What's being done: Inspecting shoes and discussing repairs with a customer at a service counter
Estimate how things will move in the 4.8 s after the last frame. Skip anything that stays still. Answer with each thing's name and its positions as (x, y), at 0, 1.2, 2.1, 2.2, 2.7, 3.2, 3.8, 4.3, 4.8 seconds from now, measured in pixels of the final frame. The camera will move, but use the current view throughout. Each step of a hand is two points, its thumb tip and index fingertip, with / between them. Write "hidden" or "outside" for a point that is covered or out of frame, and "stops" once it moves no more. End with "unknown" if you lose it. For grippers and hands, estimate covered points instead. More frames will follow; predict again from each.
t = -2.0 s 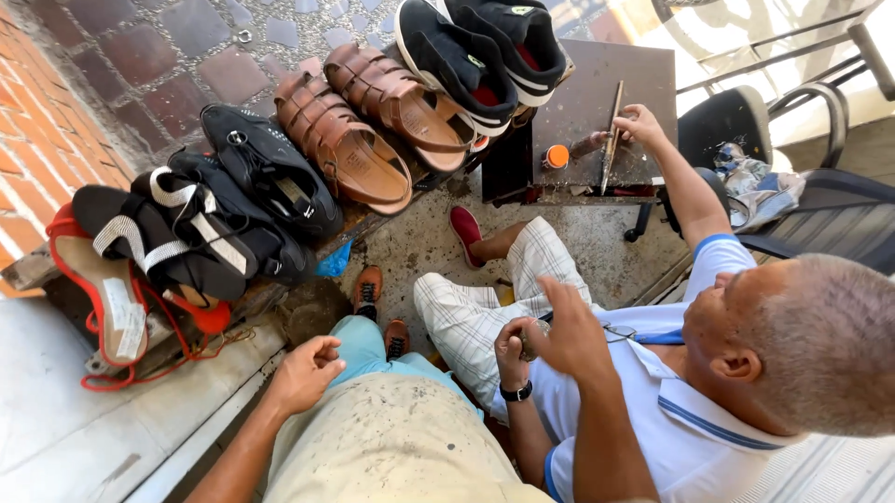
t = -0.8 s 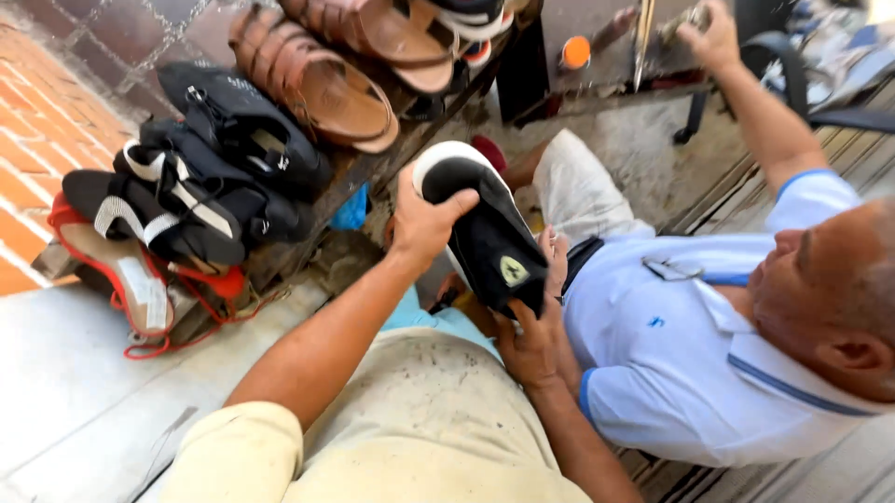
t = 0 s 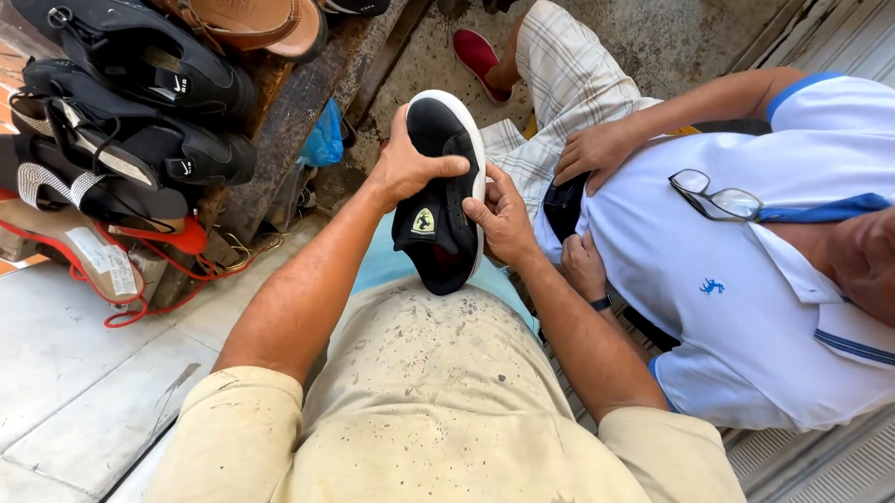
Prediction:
black sneaker with white sole: (441, 193) (473, 223) (484, 233) (483, 230) (481, 226) (486, 198) outside outside outside
left hand: (472, 158)/(414, 101) (463, 180)/(463, 170) (494, 165)/(495, 175) (493, 173)/(496, 179) (506, 165)/(500, 170) (493, 180)/(497, 162) (443, 89)/(435, 75) (361, 215)/(355, 202) (358, 212)/(352, 197)
right hand: (465, 200)/(479, 160) (493, 174)/(519, 167) (506, 189)/(532, 180) (509, 188)/(535, 174) (513, 185)/(535, 171) (505, 179)/(549, 152) (503, 82)/(540, 30) outside outside

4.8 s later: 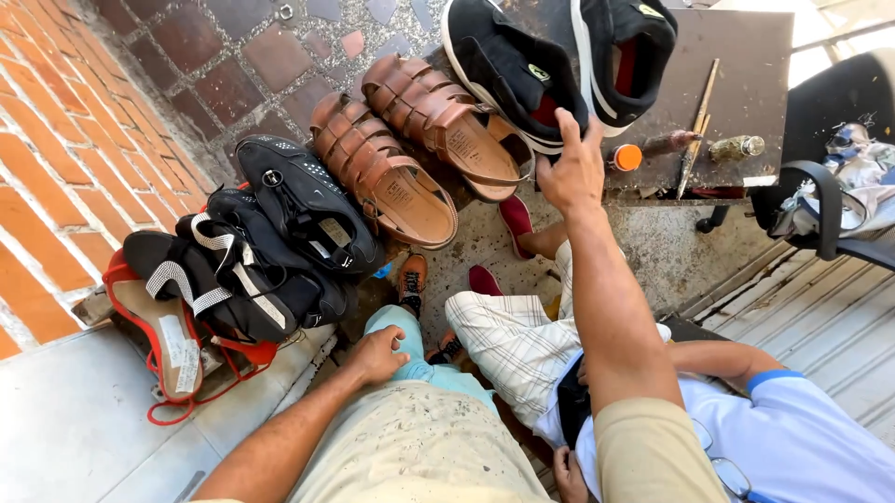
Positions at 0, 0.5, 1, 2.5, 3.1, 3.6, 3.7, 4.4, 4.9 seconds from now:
black sneaker with white sole: (513, 73) (606, 240) (504, 370) (518, 401) (556, 367) (583, 348) (585, 350) (565, 100) (551, 108)
left hand: (406, 359)/(402, 339) (538, 364)/(505, 295) (542, 348)/(523, 300) (567, 383)/(554, 342) (552, 300)/(551, 294) (533, 391)/(578, 378) (527, 401)/(572, 385) (394, 358)/(398, 333) (391, 361)/(390, 338)
right hand: (546, 155)/(564, 113) (587, 326)/(605, 335) (522, 467)/(530, 449) (578, 349)/(568, 367) (550, 428)/(558, 389) (577, 408)/(575, 369) (578, 408)/(575, 371) (619, 114)/(597, 99) (500, 239)/(507, 222)

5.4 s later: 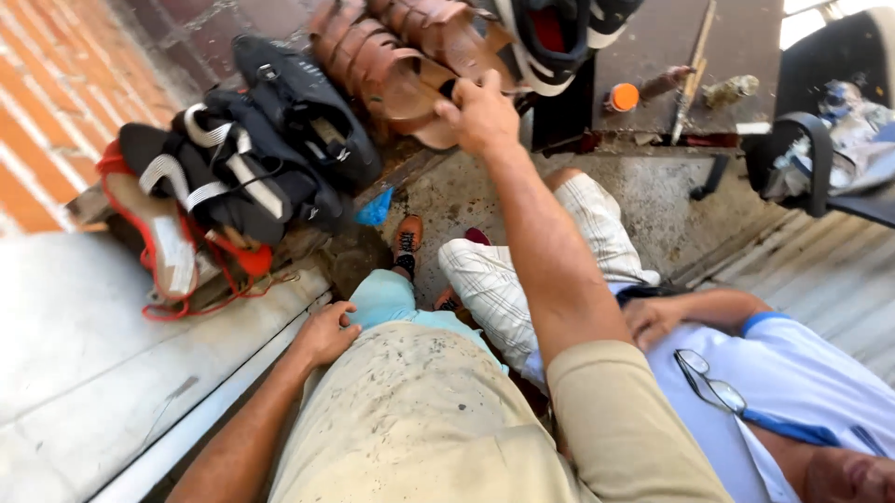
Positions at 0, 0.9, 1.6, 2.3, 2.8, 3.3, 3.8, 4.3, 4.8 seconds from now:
pair of brown leather sandals: (413, 59) (458, 356) (439, 489) (463, 471) hidden hidden hidden hidden hidden
black heeled sandal with rhinestone strap: (235, 168) (235, 168) (235, 168) (235, 168) (235, 168) (235, 168) (235, 168) (247, 128) (398, 167)
left hand: (359, 327)/(355, 308) (285, 394)/(281, 372) (207, 476)/(210, 450) (207, 484)/(210, 459) (213, 439)/(215, 417) (233, 453)/(226, 436) (278, 482)/(271, 469) (307, 493)/(298, 479) (360, 269)/(366, 223)
right hand: (438, 102)/(458, 107) (453, 393)/(475, 397) (427, 501)/outside outside (377, 487)/(389, 462) (365, 332)/(372, 306) (288, 231)/(268, 194) (298, 177)/(292, 153) (423, 240)/(436, 203)

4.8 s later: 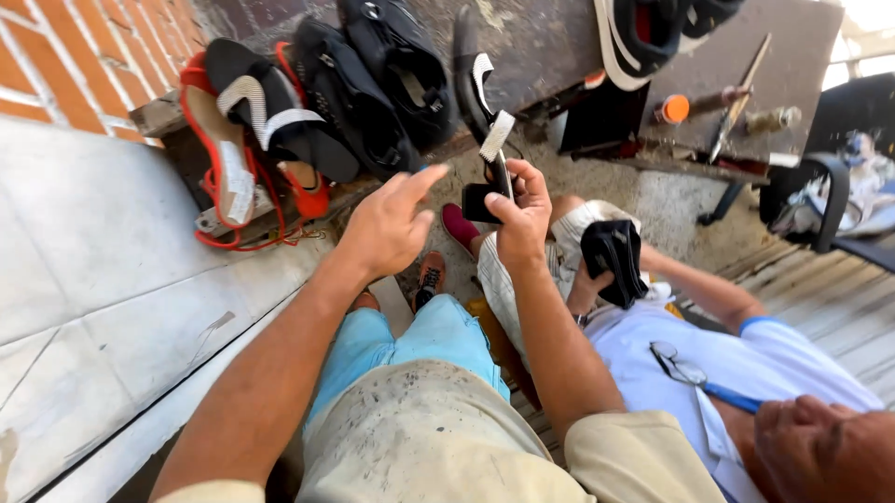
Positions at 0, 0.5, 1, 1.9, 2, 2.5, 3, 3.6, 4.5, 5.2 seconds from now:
black heeled sandal with rhinestone strap: (482, 119) (560, 189) (555, 213) (502, 249) (499, 256) (489, 279) (496, 277) (496, 276) (456, 264) (458, 270)
left hand: (425, 216)/(440, 170) (484, 223)/(498, 199) (547, 227)/(537, 192) (476, 248)/(449, 208) (481, 247)/(447, 218) (467, 261)/(438, 239) (461, 284)/(442, 236) (458, 275)/(437, 242) (433, 263)/(400, 248) (437, 273)/(403, 255)
right hand: (488, 199)/(509, 163) (565, 250)/(570, 223) (570, 277)/(567, 244) (553, 296)/(568, 275) (555, 293)/(564, 276) (541, 310)/(549, 293) (545, 313)/(562, 294) (546, 305)/(562, 287) (503, 323)/(546, 294) (498, 321)/(510, 284)

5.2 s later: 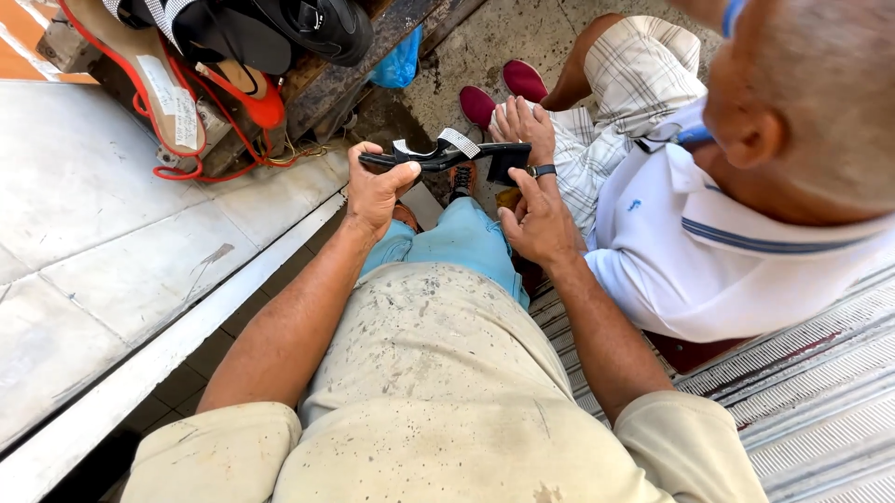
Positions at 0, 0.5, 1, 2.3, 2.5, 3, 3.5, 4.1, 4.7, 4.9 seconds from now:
black heeled sandal with rhinestone strap: (445, 156) (451, 157) (469, 159) (503, 182) (506, 182) (507, 197) (513, 196) (509, 207) (510, 195) (507, 190)
left hand: (419, 164)/(380, 151) (424, 167)/(387, 148) (438, 178)/(405, 129) (465, 194)/(465, 112) (465, 184)/(484, 121) (492, 241)/(541, 199) (467, 216)/(512, 173) (483, 195)/(529, 154) (463, 210)/(503, 169) (480, 218)/(525, 176)
right hand: (499, 207)/(507, 161) (512, 214)/(518, 178) (566, 228)/(580, 205) (549, 230)/(543, 208) (533, 243)/(543, 223) (528, 259)/(540, 242) (529, 261)/(542, 245) (524, 264)/(536, 245) stops

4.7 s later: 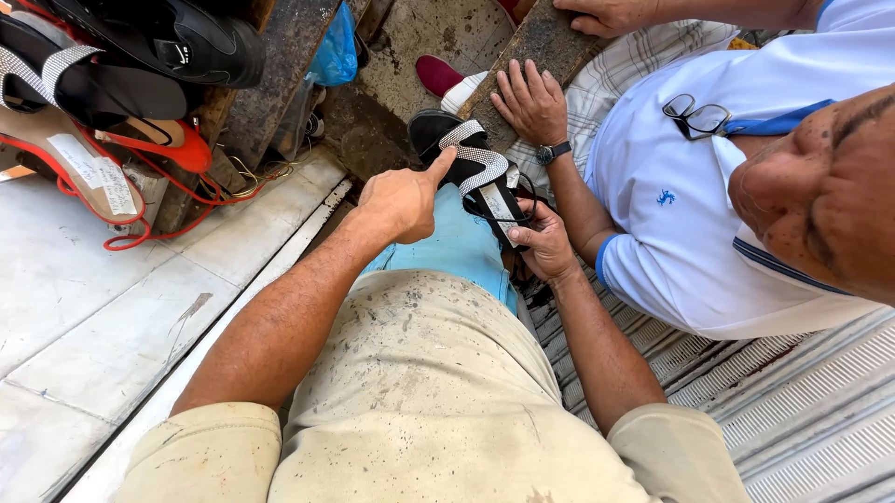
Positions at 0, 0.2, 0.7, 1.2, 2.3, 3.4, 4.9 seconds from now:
black heeled sandal with rhinestone strap: (471, 170) (465, 167) (469, 158) (471, 154) (478, 143) (458, 135) (460, 144)
left hand: (413, 205)/(447, 149) (433, 209)/(471, 151) (424, 221)/(468, 175) (419, 254)/(457, 200) (478, 217)/(395, 112) (512, 214)/(498, 152) (407, 115)/(413, 109)
right hand: (505, 232)/(514, 213) (501, 233)/(509, 211) (504, 229)/(511, 207) (507, 220)/(513, 195) (508, 221)/(515, 194) (503, 220)/(508, 198) (495, 220)/(503, 194)

